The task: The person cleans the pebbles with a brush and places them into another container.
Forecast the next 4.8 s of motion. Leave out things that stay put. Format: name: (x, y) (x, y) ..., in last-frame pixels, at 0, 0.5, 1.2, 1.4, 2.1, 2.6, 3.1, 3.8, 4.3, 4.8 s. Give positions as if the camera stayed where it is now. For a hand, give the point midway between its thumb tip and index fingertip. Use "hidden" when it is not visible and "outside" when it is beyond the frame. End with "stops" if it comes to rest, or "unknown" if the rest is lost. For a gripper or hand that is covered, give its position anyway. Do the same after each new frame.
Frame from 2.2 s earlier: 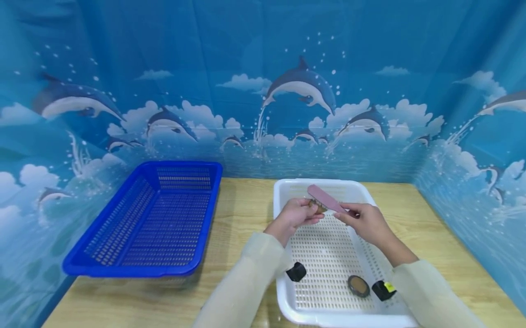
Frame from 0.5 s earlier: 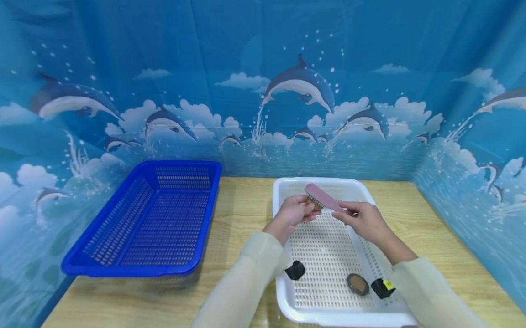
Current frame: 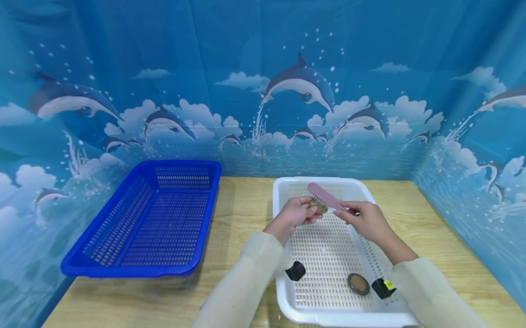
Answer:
muddy yellow-brown pebble: (319, 207) (317, 206) (312, 201) (311, 202) (319, 205) (316, 202) (312, 199) (318, 206) (315, 200) (311, 199)
left hand: (317, 203) (316, 202) (310, 198) (310, 198) (318, 201) (311, 198) (308, 195) (315, 201) (310, 196) (308, 195)

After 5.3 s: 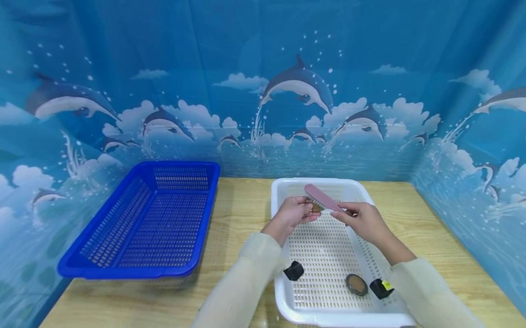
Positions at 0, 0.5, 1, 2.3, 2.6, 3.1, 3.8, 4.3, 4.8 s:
muddy yellow-brown pebble: (316, 207) (314, 201) (310, 199) (313, 199) (310, 197) (314, 205) (315, 201) (308, 195) (310, 199)
left hand: (314, 202) (310, 197) (307, 194) (308, 194) (305, 192) (312, 199) (311, 196) (304, 191) (307, 194)

